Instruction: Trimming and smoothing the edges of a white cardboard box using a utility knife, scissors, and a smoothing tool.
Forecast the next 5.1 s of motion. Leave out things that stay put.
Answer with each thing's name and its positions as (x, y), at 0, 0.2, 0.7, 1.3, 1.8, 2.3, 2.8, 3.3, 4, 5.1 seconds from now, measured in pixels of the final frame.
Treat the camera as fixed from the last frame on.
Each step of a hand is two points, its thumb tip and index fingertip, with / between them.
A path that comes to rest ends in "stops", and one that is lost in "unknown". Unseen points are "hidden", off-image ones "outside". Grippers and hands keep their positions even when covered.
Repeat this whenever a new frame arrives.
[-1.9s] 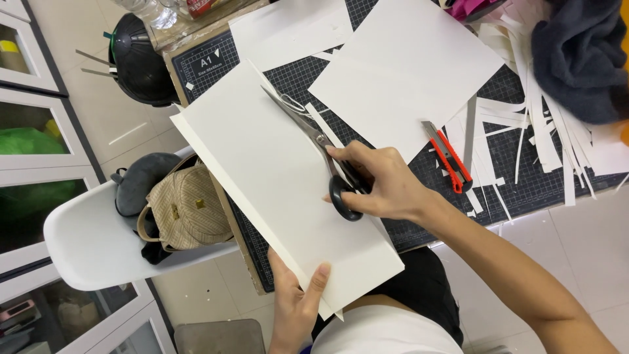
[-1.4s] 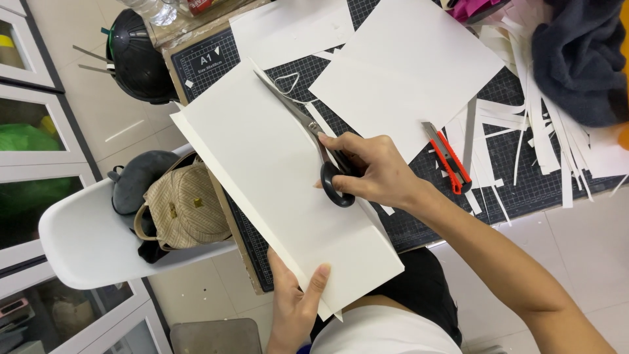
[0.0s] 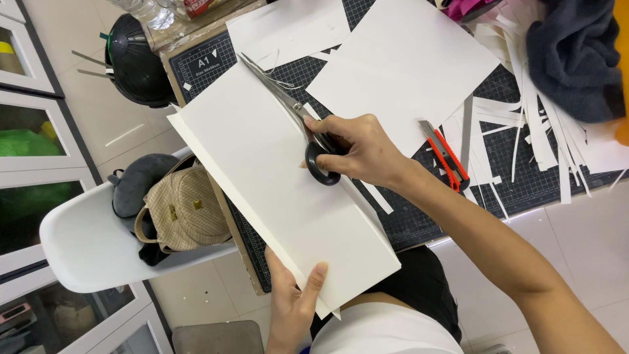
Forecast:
white cardboard box: (282, 192) (282, 192) (284, 193) (263, 186) (277, 188) (285, 187) (277, 198) (269, 192) (264, 187) (261, 187)
black-handled scissors: (299, 113) (300, 112) (311, 114) (387, 171) stops
blue and black smoothing squeegee: hidden hidden hidden hidden hidden (445, 46) (378, 92) (308, 140) (284, 99) (333, 283)
large square white paper sheet: (403, 71) (403, 71) (403, 71) (403, 71) (403, 71) (354, 70) (373, 65) (392, 60) stops
left hand: (321, 263)/(290, 229) (321, 263)/(291, 228) (322, 265)/(290, 227) (254, 268)/(238, 226) (278, 196)/(250, 155) (281, 165)/(243, 128) (278, 160)/(241, 125) (264, 149)/(204, 127) (267, 150)/(204, 124) (264, 157)/(204, 132)
right hand: (316, 157)/(306, 128) (316, 158)/(306, 130) (325, 148)/(316, 120) (398, 187)/(399, 178) (487, 136)/(495, 129) (350, 127)/(355, 128) (430, 27)/(435, 25) (306, 143)/(312, 103) (285, 103)/(283, 59) (337, 286)/(331, 282)

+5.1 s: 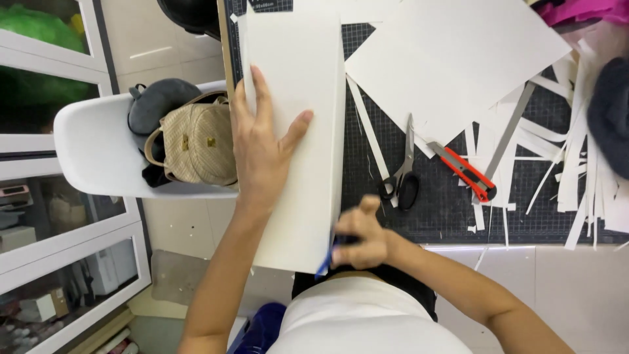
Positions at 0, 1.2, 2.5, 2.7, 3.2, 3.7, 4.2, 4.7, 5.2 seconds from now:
white cardboard box: (293, 143) (286, 147) (301, 174) (301, 171) (295, 160) (290, 152) (231, 196) (364, 182) (322, 206)
blue and black smoothing squeegee: (330, 256) (329, 153) (341, 237) (342, 235) (350, 204) (347, 194) (385, 199) (420, 199) (453, 199)
left hand: (307, 112)/(252, 67) (305, 112)/(244, 71) (310, 116)/(262, 76) (308, 110)/(259, 76) (301, 107)/(250, 72) (279, 91)/(218, 56) (223, 202)/(184, 158) (341, 288)/(340, 284) (340, 303)/(328, 241)
right hand: (336, 259)/(332, 255) (336, 166)/(342, 148) (345, 260)/(362, 230) (346, 259)/(366, 227) (347, 221)/(368, 209) (354, 226)/(363, 200) (392, 216)/(398, 198) (457, 232)/(441, 198) (393, 297)/(396, 244)

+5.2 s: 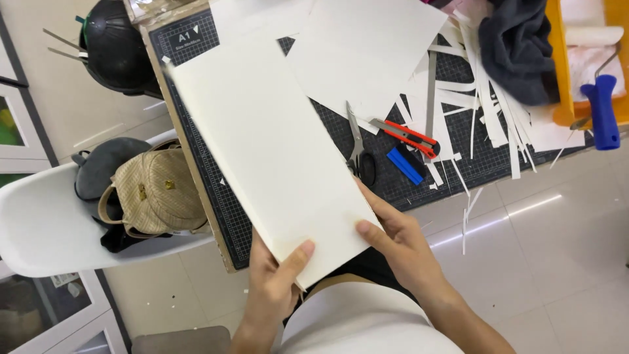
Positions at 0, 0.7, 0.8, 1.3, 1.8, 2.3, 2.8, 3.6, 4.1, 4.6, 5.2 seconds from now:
white cardboard box: (270, 162) (259, 171) (259, 168) (258, 169) (258, 171) (250, 168) (247, 158) (245, 150) (247, 170) (262, 178) (263, 160)
left hand: (311, 245)/(288, 200) (303, 265)/(298, 223) (303, 261)/(293, 219) (302, 264)/(300, 227) (300, 262)/(293, 237) (294, 266)/(275, 245) (295, 263)/(281, 232) (294, 253)/(281, 221) (299, 271)/(282, 243) (299, 256)/(287, 237) (286, 236)/(206, 202)
right hand: (359, 224)/(351, 183) (375, 206)/(340, 184) (346, 214)/(337, 175) (338, 189)/(338, 137) (316, 150)/(304, 131) (290, 132)/(280, 112) (267, 112)/(264, 85) (246, 47)/(233, 61) (229, 31)/(269, 78) (293, 45)/(284, 69) (392, 159)/(398, 148)

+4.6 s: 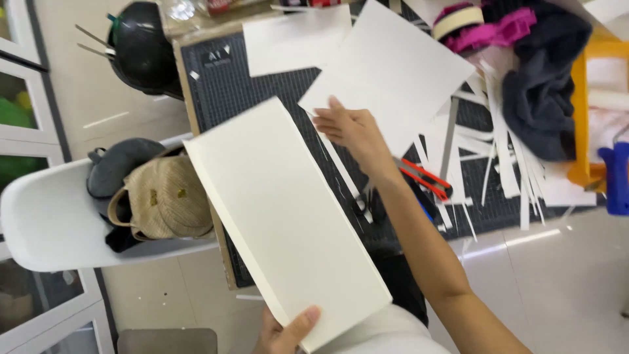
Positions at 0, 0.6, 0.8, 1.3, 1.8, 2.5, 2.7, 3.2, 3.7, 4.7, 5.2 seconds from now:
white cardboard box: (287, 224) (305, 236) (299, 246) (293, 241) (295, 230) (315, 243) (315, 243) (315, 243) (315, 243) (287, 231) (287, 214)
black-handled scissors: (368, 192) (368, 192) (376, 183) (440, 294) (435, 340) (442, 339) (443, 335) (419, 264) (381, 286) (405, 292) (440, 339)
blue and black smoothing squeegee: (426, 205) (414, 195) (422, 203) stops
left hand: (315, 305)/(301, 276) (313, 301)/(239, 259) (312, 316)/(271, 242) (313, 319)/(288, 256) (312, 319)/(280, 256) (371, 346)/(359, 345) (365, 337)/(362, 340) outside/(249, 348) (304, 308)/(280, 270) (302, 273)/(256, 215) (301, 268)/(265, 217)
right hand: (332, 99)/(317, 112) (407, 199)/(414, 188) (360, 203)/(374, 177) (429, 340)/(440, 286) outside/(437, 343) (424, 337)/(445, 313) (427, 339)/(444, 308) (382, 297)/(404, 235) (362, 317)/(399, 250) (395, 353)/(403, 259) outside/(438, 347)

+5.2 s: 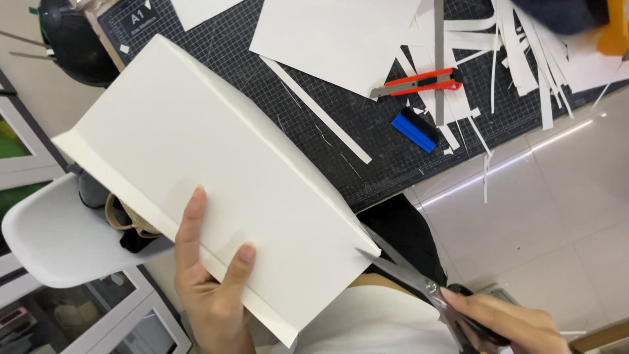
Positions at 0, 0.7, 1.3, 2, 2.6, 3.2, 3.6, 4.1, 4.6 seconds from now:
black-handled scissors: (432, 288) (432, 287) (436, 292) (425, 280) (400, 265) (401, 263) (392, 255) (377, 249) (377, 249)
left hand: (250, 245)/(199, 196) (256, 243)/(199, 200) (256, 245)/(198, 205) (252, 248)/(195, 206) (248, 249)/(190, 210) (249, 247)/(193, 206) (248, 247)/(194, 207) (244, 245)/(188, 205) (242, 247)/(187, 205)
right hand: (458, 336)/(441, 291) outside/(444, 300) outside/(466, 316) (505, 349)/(451, 292) (423, 352)/(422, 277) (435, 326)/(423, 278) (419, 346)/(400, 260) (397, 338)/(383, 256) (405, 335)/(391, 256)

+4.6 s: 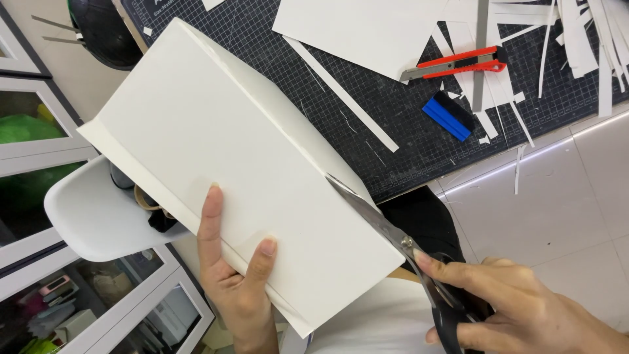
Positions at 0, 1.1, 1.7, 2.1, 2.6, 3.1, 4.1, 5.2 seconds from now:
white cardboard box: (243, 177) (246, 175) (249, 176) (248, 176) (249, 173) (255, 176) (255, 177) (258, 181)
black-handled scissors: (408, 245) (390, 220) (390, 218) (370, 194) (373, 192) (369, 187) (349, 164) (326, 140)
left hand: (268, 240)/(213, 195) (274, 237)/(219, 192) (275, 236)/(222, 193) (275, 236)/(225, 192) (276, 234)/(229, 191) (278, 234)/(233, 191) (281, 234)/(240, 193) (281, 233)/(246, 197)
right hand: (435, 336)/(424, 253) (415, 311)/(405, 226) (423, 305)/(405, 228) (390, 291)/(382, 205) (394, 285)/(391, 209) (396, 283)/(379, 198) (383, 245)/(364, 176) (362, 217)/(339, 149)

